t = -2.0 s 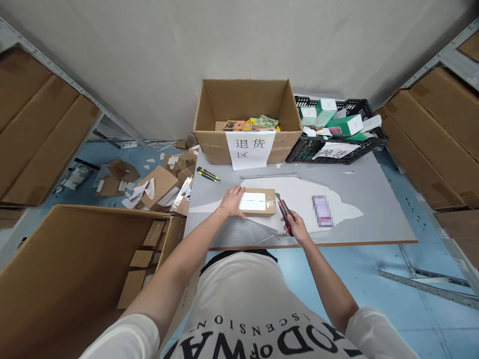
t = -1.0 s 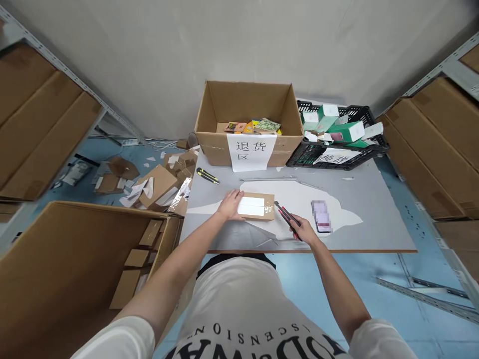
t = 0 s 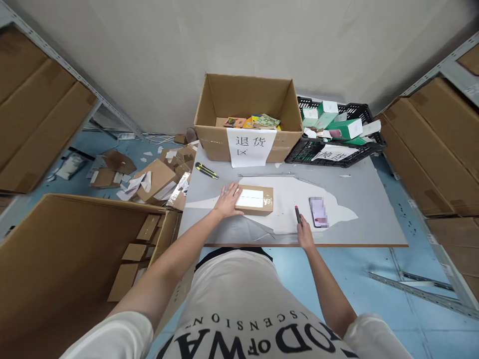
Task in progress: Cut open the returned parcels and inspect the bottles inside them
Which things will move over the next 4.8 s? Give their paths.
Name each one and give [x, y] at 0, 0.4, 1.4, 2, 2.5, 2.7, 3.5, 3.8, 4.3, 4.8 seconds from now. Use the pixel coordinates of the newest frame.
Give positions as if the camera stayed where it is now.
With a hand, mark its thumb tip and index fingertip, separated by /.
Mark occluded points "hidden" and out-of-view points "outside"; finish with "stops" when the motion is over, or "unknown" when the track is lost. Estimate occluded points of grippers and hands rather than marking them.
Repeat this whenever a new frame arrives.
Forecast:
red and black utility knife: [299, 217] [288, 215] [269, 218] stops
left hand: [243, 215]/[243, 190] [244, 222]/[246, 204] [243, 230]/[245, 206] unknown
right hand: [299, 224]/[301, 215] [286, 224]/[291, 215] [256, 197]/[252, 191] [255, 179]/[260, 182] [258, 208]/[259, 198] [260, 211]/[260, 207] [262, 208]/[257, 206] [259, 203]/[257, 200] [267, 218]/[275, 195] [269, 208]/[271, 194]

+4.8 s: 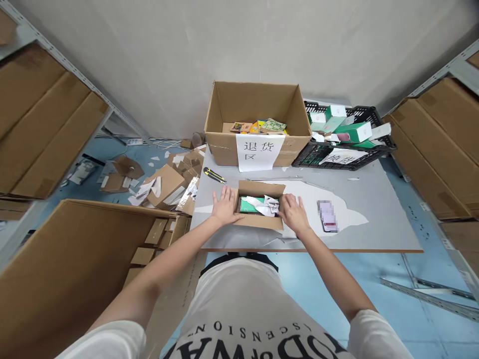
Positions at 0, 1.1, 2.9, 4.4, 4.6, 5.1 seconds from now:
small brown cardboard parcel: [260, 206] [259, 205] [259, 205] [250, 182] [253, 183] [254, 181]
bunch of white paper scraps: [265, 205] [260, 209] hidden [149, 189] stops
green and white product box: [254, 205] [254, 205] [257, 208] [277, 188] [281, 209] [268, 221]
left hand: [245, 215]/[238, 192] [250, 212]/[253, 205] unknown
right hand: [279, 212]/[280, 198] [267, 210]/[266, 203] [266, 207]/[264, 198] [282, 195]/[285, 182] [287, 212]/[290, 200] [272, 226]/[270, 216]

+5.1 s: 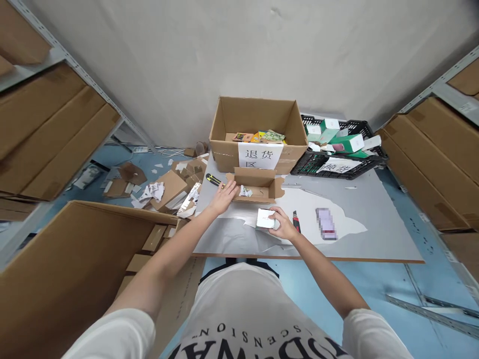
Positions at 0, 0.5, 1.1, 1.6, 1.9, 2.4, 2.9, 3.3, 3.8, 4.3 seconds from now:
left hand: [229, 203]/[239, 192] [263, 235]/[261, 210] [265, 232]/[263, 213] [266, 233]/[263, 214] [267, 232]/[263, 213] [261, 229]/[263, 210] [261, 231]/[262, 213] stops
right hand: [271, 230]/[269, 220] [267, 232]/[267, 219] [264, 228]/[263, 213] [268, 229]/[265, 215] [267, 227]/[266, 213] [269, 246]/[266, 240] [270, 223]/[271, 221] [274, 224]/[272, 219] [263, 225]/[268, 214] [266, 223]/[268, 214]

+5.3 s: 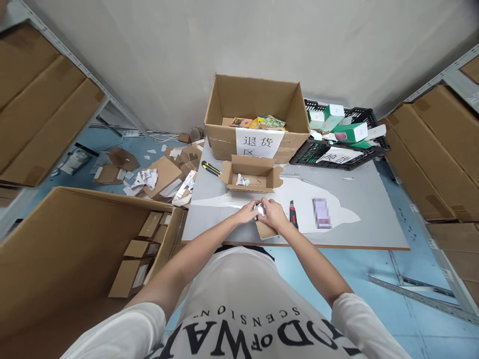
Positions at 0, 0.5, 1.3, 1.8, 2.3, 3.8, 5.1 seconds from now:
green and white product box: [263, 218] [266, 219] [260, 214] [255, 210] [255, 210] [255, 210] [260, 220]
pale blue bottle with silver lid: [260, 209] [265, 209] [271, 199] [267, 217] [268, 211] [265, 202] hidden
left hand: [258, 213]/[261, 201] [259, 229]/[260, 202] unknown
right hand: [261, 214]/[261, 205] [264, 214]/[265, 206] [282, 196]/[280, 182] [287, 177]/[270, 173] [289, 184]/[289, 172] [282, 188]/[284, 176] unknown

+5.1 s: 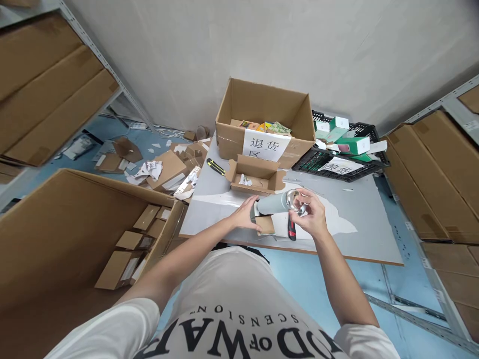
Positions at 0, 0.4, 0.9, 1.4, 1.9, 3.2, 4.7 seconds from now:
green and white product box: [261, 218] [259, 215] [258, 211] [256, 210] [259, 216] [262, 210] [261, 209]
pale blue bottle with silver lid: hidden [270, 205] [261, 206] [258, 207] [260, 208] [260, 208] hidden
left hand: [260, 231]/[259, 198] [262, 222]/[262, 199] [260, 219]/[261, 198] [259, 220]/[259, 197] [253, 222]/[262, 206] [256, 219]/[258, 218] [258, 220]/[260, 199]

